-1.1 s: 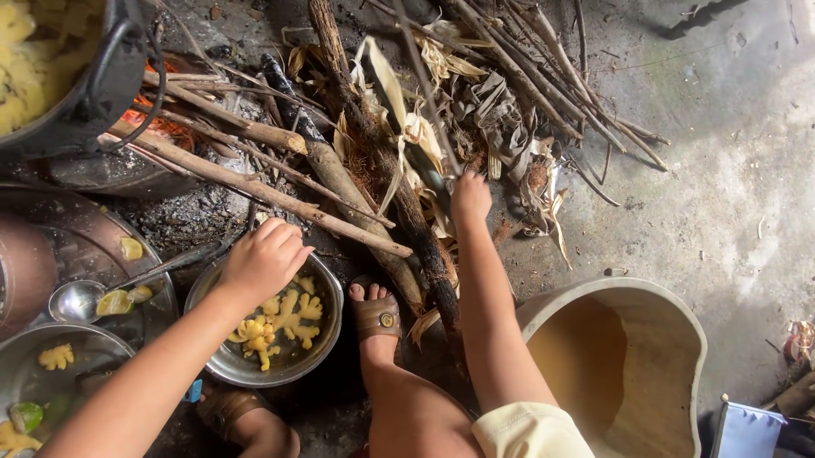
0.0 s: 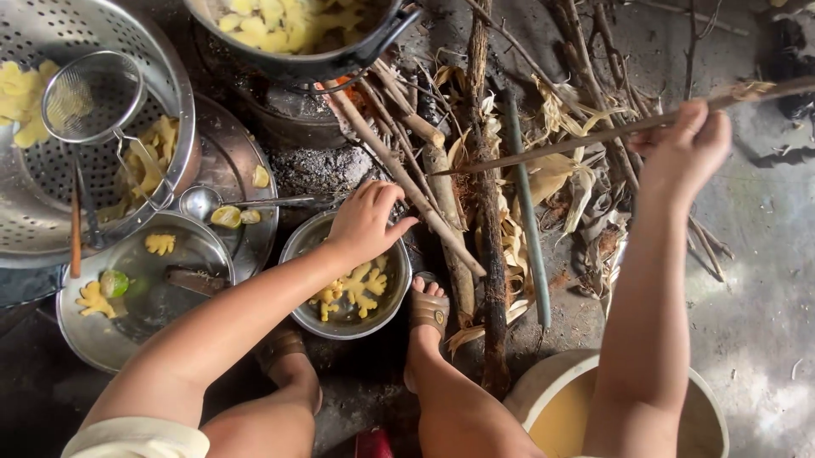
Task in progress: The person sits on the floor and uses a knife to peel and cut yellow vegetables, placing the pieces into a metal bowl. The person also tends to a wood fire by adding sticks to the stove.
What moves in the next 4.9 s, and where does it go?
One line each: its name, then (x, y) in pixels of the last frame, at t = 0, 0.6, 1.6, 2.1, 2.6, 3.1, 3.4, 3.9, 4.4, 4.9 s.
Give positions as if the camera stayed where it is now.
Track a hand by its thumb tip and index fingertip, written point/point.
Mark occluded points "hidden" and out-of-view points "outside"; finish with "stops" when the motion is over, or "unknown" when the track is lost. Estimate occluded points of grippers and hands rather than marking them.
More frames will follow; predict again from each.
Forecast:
long thin wooden stick: (634, 126) (561, 154) (478, 184) (457, 177) (454, 178) (450, 168) (451, 167) (461, 176) (455, 178) (444, 188)
left hand: (411, 215)/(397, 200) (403, 227)/(395, 223) (418, 231)/(409, 228) (421, 230)/(411, 226) (420, 227)/(411, 225) (421, 227)/(413, 225) (420, 223)/(414, 224) (406, 195)/(403, 203) (408, 200)/(401, 200) (417, 200)/(412, 201)
right hand: (697, 103)/(683, 106) (581, 146)/(573, 157) (441, 155)/(438, 164) (423, 149)/(420, 162) (475, 159)/(478, 158) (441, 162)/(444, 157) (457, 162)/(461, 160) (531, 158)/(524, 163) (464, 193)/(468, 181) (461, 209)/(466, 205)

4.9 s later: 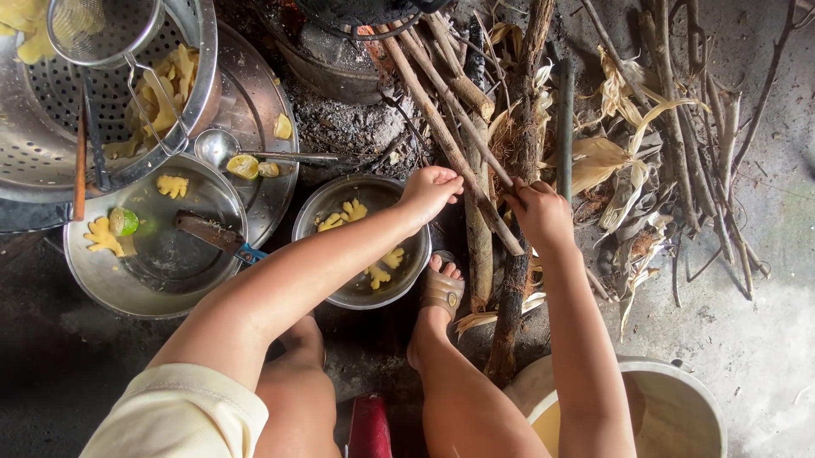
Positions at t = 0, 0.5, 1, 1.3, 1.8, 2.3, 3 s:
long thin wooden stick: (504, 177) (491, 181) (440, 243) stops
left hand: (465, 181)/(457, 180) (460, 199)/(452, 202) (321, 280)/(321, 279) (237, 308)/(243, 303) (152, 315)/(140, 294) (109, 212)/(91, 211) outside
right hand: (508, 198)/(514, 194) (508, 189)/(510, 170) (478, 252)/(490, 261) (453, 270)/(451, 263) (336, 293)/(326, 288) (297, 333)/(329, 323) (309, 355)/(345, 331)

